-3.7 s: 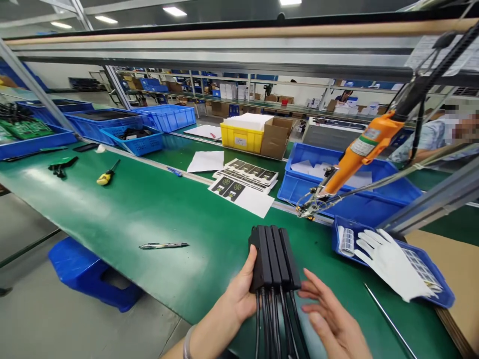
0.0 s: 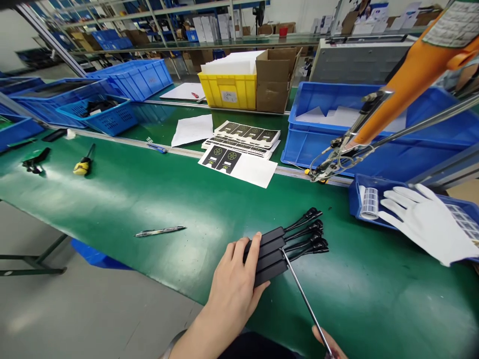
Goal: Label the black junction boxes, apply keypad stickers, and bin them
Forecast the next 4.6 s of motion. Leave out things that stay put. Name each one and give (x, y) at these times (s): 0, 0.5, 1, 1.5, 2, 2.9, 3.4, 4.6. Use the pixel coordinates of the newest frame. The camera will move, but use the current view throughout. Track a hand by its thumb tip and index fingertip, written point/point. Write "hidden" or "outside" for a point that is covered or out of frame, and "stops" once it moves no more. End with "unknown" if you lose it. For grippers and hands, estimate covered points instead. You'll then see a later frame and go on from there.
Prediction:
set of black junction boxes with cables: (265, 256) (267, 254) (267, 254) (263, 242) (295, 246) (281, 239) stops
roll of small labels: (368, 202) (368, 202) (368, 202) (368, 202) (368, 202) (368, 202) (368, 202) (347, 262)
left hand: (257, 276)/(260, 235) (259, 276)/(261, 231) (262, 282)/(227, 233) (247, 259)/(235, 232) (260, 245)/(255, 219) (236, 247)/(234, 214) (242, 248)/(239, 226) (272, 274)/(280, 235)

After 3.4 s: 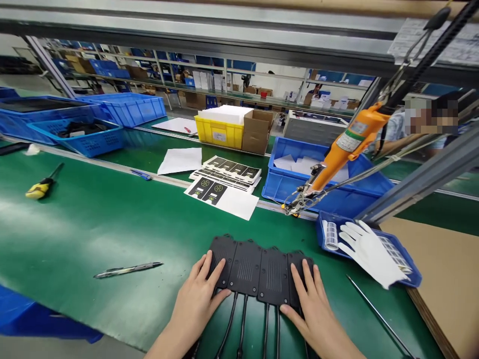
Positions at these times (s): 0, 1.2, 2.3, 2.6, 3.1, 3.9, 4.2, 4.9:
roll of small labels: (330, 234) (319, 290) (271, 350) (273, 358) (268, 349) outside stops
left hand: (225, 285)/(223, 260) (258, 307)/(265, 266) (267, 323)/(261, 339) (267, 323)/(260, 341) outside/(269, 339) (257, 330)/(268, 299) (260, 335)/(269, 300) (259, 335)/(274, 305)
right hand: (283, 298)/(294, 268) (322, 278)/(301, 268) (287, 332)/(284, 333) (287, 342)/(281, 345) (282, 342)/(276, 336) (282, 291)/(286, 284) stops

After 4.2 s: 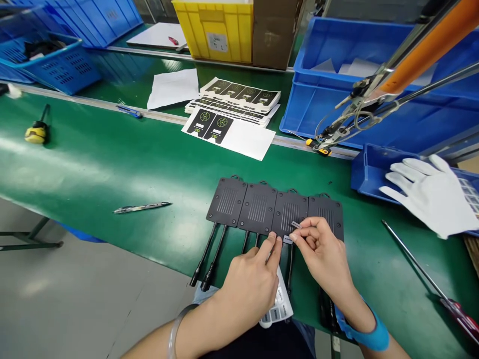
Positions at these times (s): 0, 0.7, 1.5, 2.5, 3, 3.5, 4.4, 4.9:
roll of small labels: (278, 304) (279, 305) (281, 328) (284, 325) (295, 302) (281, 262) (259, 268) (255, 273)
small silver label: (296, 224) (296, 225) (335, 244) (325, 245) stops
left hand: (268, 268)/(280, 240) (268, 268)/(285, 243) (286, 267)/(306, 251) (297, 273)/(323, 247) (300, 263)/(317, 235) (263, 259)/(271, 236) (224, 262)/(228, 258) (222, 260)/(226, 256)
right hand: (294, 233)/(302, 229) (295, 233)/(302, 229) (343, 240)/(338, 248) (333, 240)/(328, 248) (331, 240)/(336, 239) (307, 271)/(310, 259) (271, 261)/(267, 256) (266, 268)/(262, 274)

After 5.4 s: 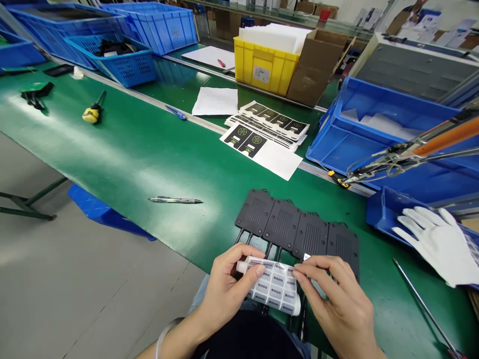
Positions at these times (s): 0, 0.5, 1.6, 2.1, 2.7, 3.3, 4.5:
roll of small labels: (272, 283) (276, 287) (414, 217) (399, 213) (399, 213) (399, 213) hidden
small silver label: hidden hidden (467, 344) (279, 241) (277, 241) (277, 241) hidden
small silver label: hidden hidden outside (289, 230) (288, 234) (287, 233) (246, 227)
left hand: (262, 266)/(262, 261) (269, 273)/(267, 267) (456, 242)/(460, 212) (262, 274)/(269, 242) (275, 299)/(272, 240) (280, 302)/(276, 243) (247, 270)/(239, 228)
right hand: (303, 270)/(301, 269) (299, 275)/(301, 255) (466, 345)/outside (283, 235)/(292, 236) (283, 235)/(293, 239) (283, 235)/(292, 236) (252, 223)/(253, 230)

